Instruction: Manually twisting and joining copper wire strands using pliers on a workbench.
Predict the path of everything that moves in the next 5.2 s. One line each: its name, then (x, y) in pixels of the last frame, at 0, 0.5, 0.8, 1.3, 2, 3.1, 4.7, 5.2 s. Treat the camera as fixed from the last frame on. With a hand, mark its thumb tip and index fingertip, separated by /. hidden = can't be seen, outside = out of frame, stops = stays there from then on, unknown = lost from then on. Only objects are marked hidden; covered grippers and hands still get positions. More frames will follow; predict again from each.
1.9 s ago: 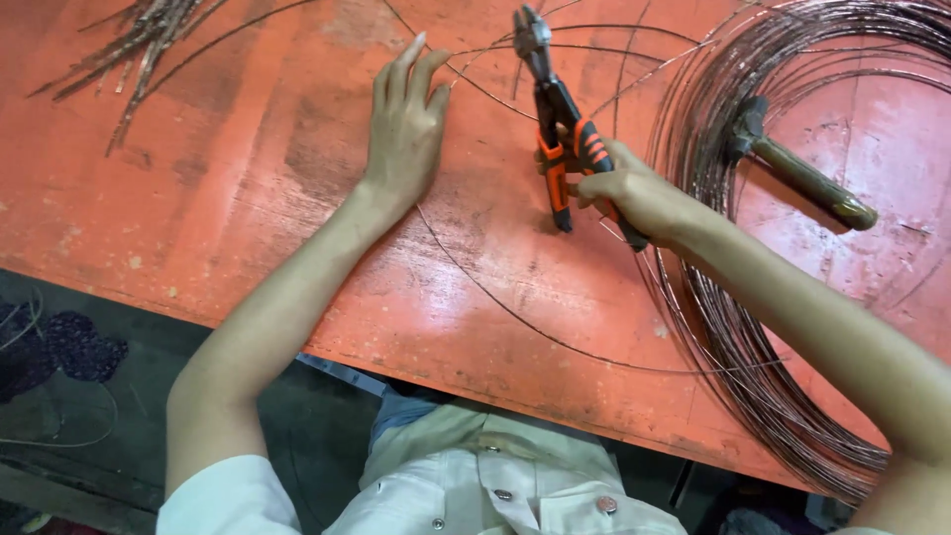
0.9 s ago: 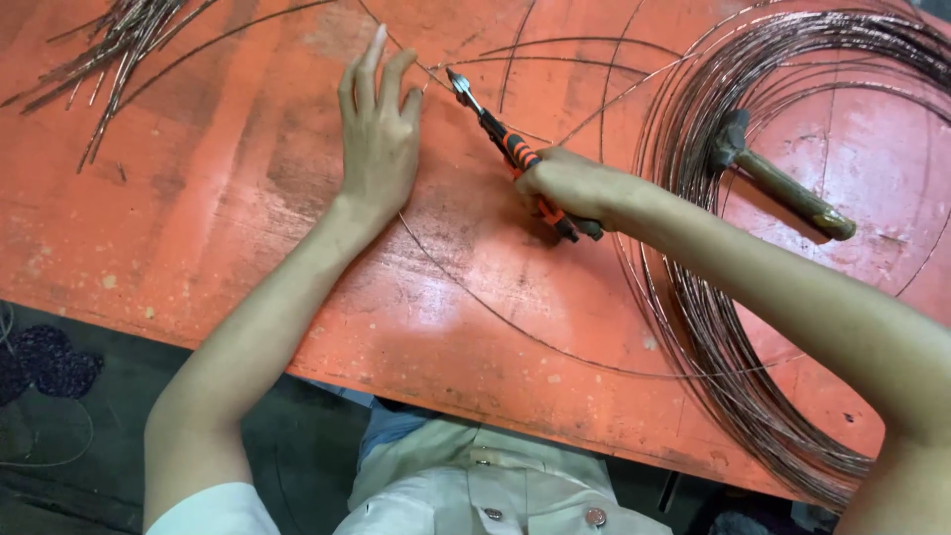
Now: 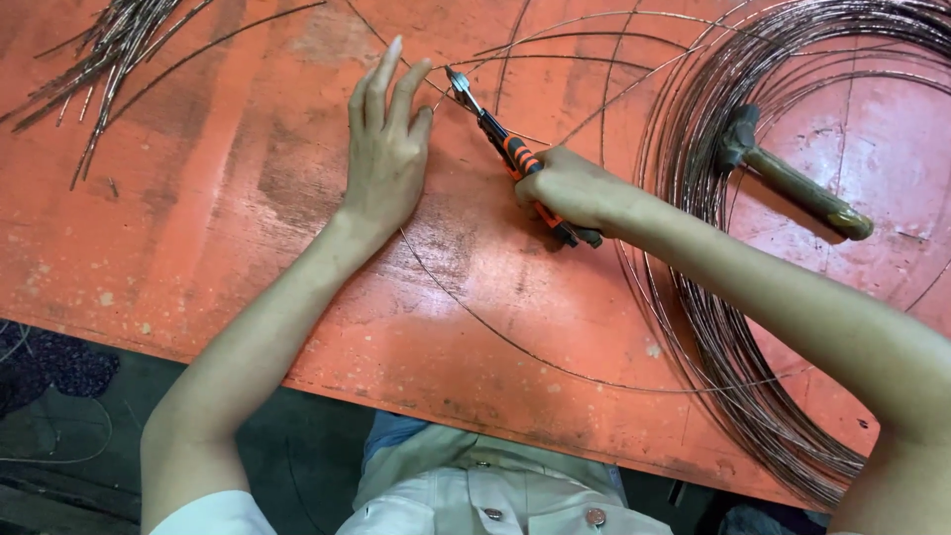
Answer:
orange and black bolt cutters: (508, 146) (511, 145) (520, 146) (515, 144) (496, 136) (492, 135) (575, 142) (579, 146)
long curved copper wire strand: (609, 383) (605, 387) (604, 389) (608, 390) (600, 386) (599, 378) (630, 368) (644, 359)
left hand: (427, 105)/(420, 125) (430, 100)/(425, 122) (422, 103)/(427, 121) (412, 108)/(425, 117) (414, 95)/(413, 110) (405, 94)/(404, 112) (418, 78)/(416, 91) (395, 31)/(403, 41)
right hand: (530, 203)/(538, 199) (529, 199)/(543, 198) (528, 199)/(530, 205) (525, 198)/(532, 206) (500, 189)/(506, 189) (483, 190)/(515, 180) (540, 169)/(579, 121) (478, 228)/(470, 227)

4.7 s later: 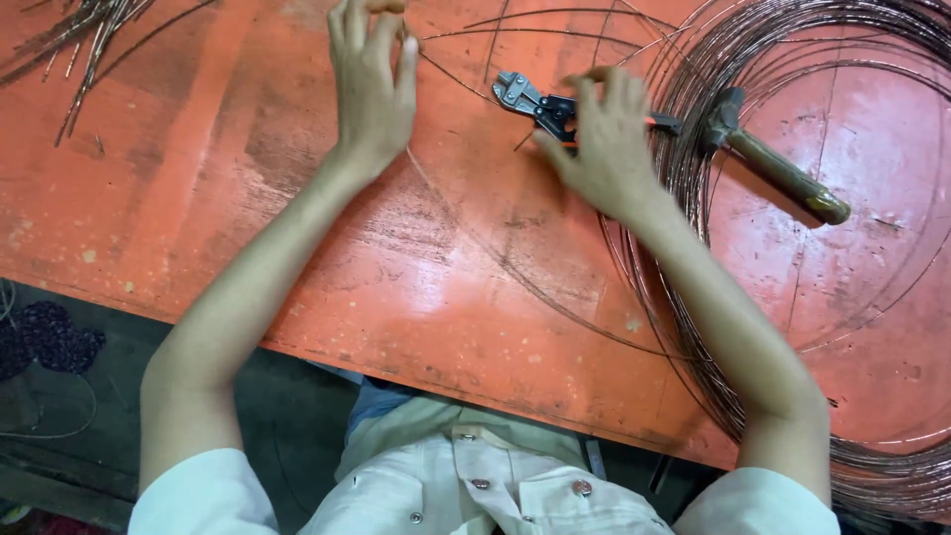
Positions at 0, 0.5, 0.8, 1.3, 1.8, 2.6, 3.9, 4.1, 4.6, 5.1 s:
long curved copper wire strand: (609, 333) (623, 325) (637, 320) (683, 326) (661, 311) (622, 278) (654, 280) (649, 286) (668, 277) (670, 275)
left hand: (409, 37)/(406, 50) outside outside/(401, 8) (479, 55)/(490, 57) (472, 79)/(470, 81) (347, 29)/outside (685, 295)/(664, 280) (686, 291)/(667, 276) (700, 265)/(677, 256) (682, 239)/(658, 224)
right hand: (527, 136)/(568, 90) (465, 193)/(457, 192) (477, 184)/(466, 178) (526, 162)/(518, 158) (506, 180)/(506, 177) (608, 173)/(612, 161) (689, 147)/(738, 109) (690, 166)/(732, 130) (684, 262)/(698, 260) (671, 275)/(677, 270)

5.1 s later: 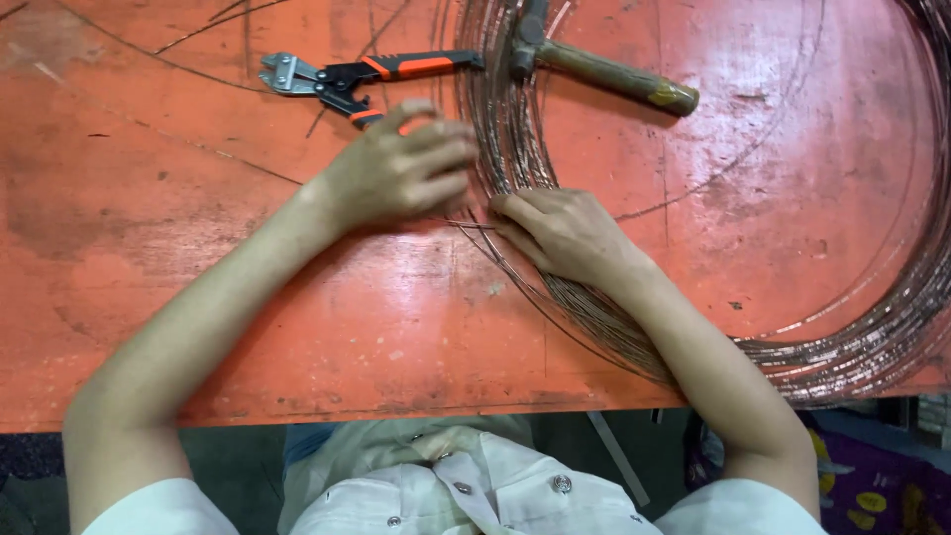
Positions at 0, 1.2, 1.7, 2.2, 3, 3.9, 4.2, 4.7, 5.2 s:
orange and black bolt cutters: (357, 85) (357, 85) (320, 65) (298, 51) stops
long curved copper wire strand: (498, 227) (495, 213) (487, 213) (490, 196) (531, 191) (540, 181) (547, 169) (539, 168) (537, 165)
left hand: (480, 187)/(454, 177) (471, 179)/(491, 80) (454, 158)/(476, 59) (471, 169)/(468, 145) (457, 171)/(471, 166) (491, 174)/(504, 148) (490, 164)/(503, 150) (492, 167)/(506, 148) (504, 173)/(507, 136)
right hand: (498, 228)/(504, 219) (491, 216)/(486, 203) (474, 212)/(483, 203) (479, 197)/(494, 194) (534, 195)/(549, 178) (548, 189)/(557, 180) (547, 177)/(553, 173) (546, 168)/(558, 164) (541, 166)/(555, 164)

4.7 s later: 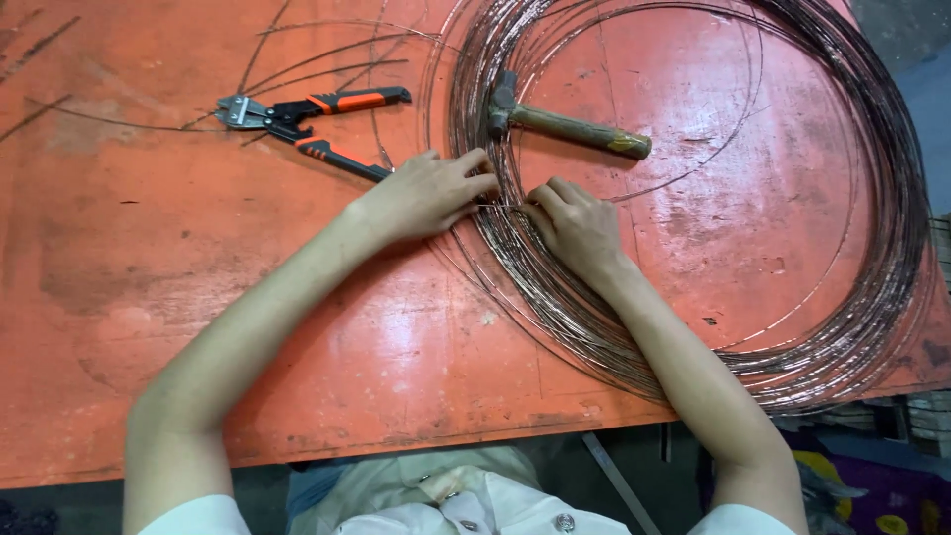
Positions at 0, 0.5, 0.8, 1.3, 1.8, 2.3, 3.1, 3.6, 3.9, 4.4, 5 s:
orange and black bolt cutters: (305, 125) (305, 125) (305, 125) (305, 125) (305, 125) (305, 125) (305, 125) (151, 144) (174, 143) stops
long curved copper wire strand: (520, 208) (518, 206) (516, 208) (515, 212) (468, 213) (468, 213) (468, 213) (468, 213) (468, 213) (446, 212) (542, 236)
bunch of short copper wire pieces: (327, 62) (327, 62) (327, 62) (327, 62) (327, 62) (317, 42) (306, 78) (298, 80) (278, 85) stops
left hand: (477, 208)/(489, 191) (488, 212)/(489, 181) (490, 208)/(486, 181) (428, 140)/(419, 120) (415, 110)/(392, 82) (350, 102)/(331, 78) (288, 89)/(263, 70) (259, 77)/(246, 60) (357, 146)/(338, 134) (368, 203)/(353, 192) (481, 239)/(467, 214)
right hand: (525, 206)/(535, 202) (520, 204)/(532, 202) (515, 208)/(542, 197) (515, 210)/(524, 200) (458, 163)/(461, 152) (421, 73)/(418, 35) (325, 71)/(338, 64) (302, 80)/(297, 61) (368, 149)/(376, 139) (410, 203)/(414, 197) (539, 231)/(530, 231)

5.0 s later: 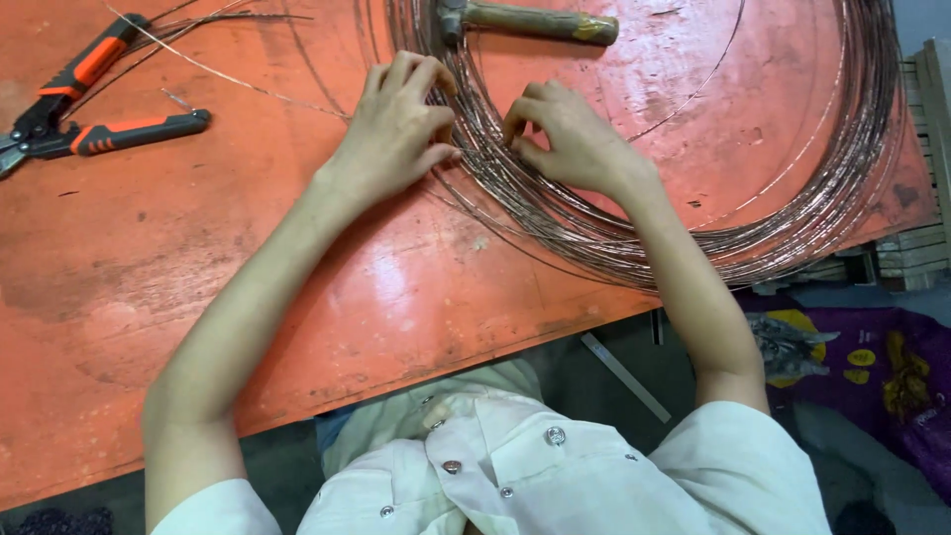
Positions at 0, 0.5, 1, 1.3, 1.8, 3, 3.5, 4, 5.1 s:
long curved copper wire strand: (520, 146) (595, 147) (666, 110) (638, 91) (647, 97) (679, 67) (744, 26) (767, 6) outside
left hand: (461, 158)/(441, 133) (493, 161)/(495, 127) (552, 157)/(541, 129) (559, 144)/(550, 118) (577, 130)/(571, 113) (594, 109)/(581, 107) (590, 84)/(566, 70) (410, 22)/(403, 16) (362, 41)/(342, 2)
right hand: (519, 138)/(510, 139) (560, 155)/(562, 154) (608, 133)/(609, 134) (629, 102)/(642, 89) (595, 106)/(593, 125) (618, 87)/(609, 88) (642, 68)/(639, 67) (645, 65)/(656, 112) (644, 68)/(644, 79)

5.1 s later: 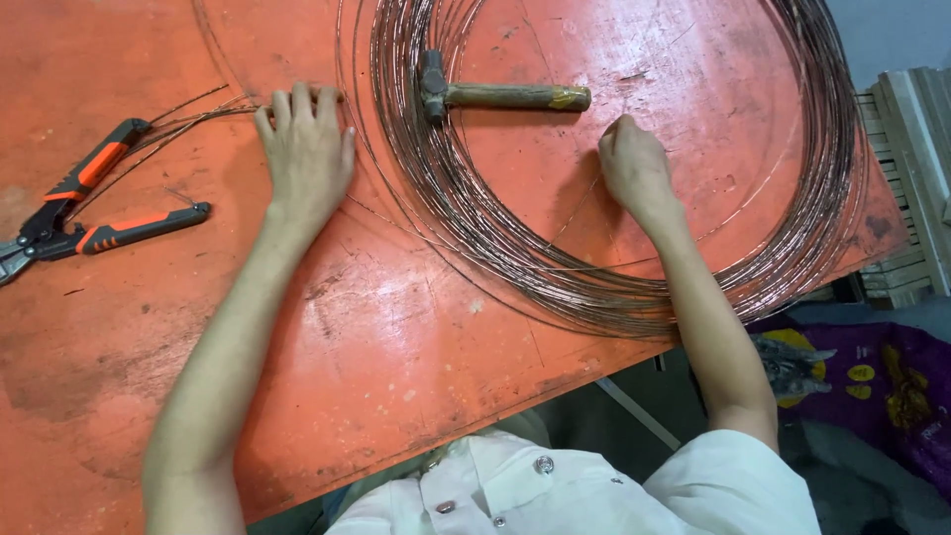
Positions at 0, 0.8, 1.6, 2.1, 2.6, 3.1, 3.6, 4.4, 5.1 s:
long curved copper wire strand: (651, 45) (619, 92) (458, 293) (457, 301) (422, 300) (384, 299) (385, 327) (353, 333) (226, 297)
left hand: (352, 129)/(333, 99) (296, 135)/(276, 127) (228, 176)/(207, 155) (179, 184)/(183, 165) (131, 142)/(140, 158) (180, 110)/(175, 116) (156, 139)/(162, 143) (191, 252)/(192, 260) (134, 204)/(126, 193)
right hand: (617, 134)/(619, 143) (640, 130)/(642, 156) (334, 225)/(367, 217) (267, 232)/(286, 231) (284, 251)/(289, 246) (308, 254)/(320, 256) (299, 287)/(314, 286) (222, 313)/(201, 280) (224, 341)/(211, 306)

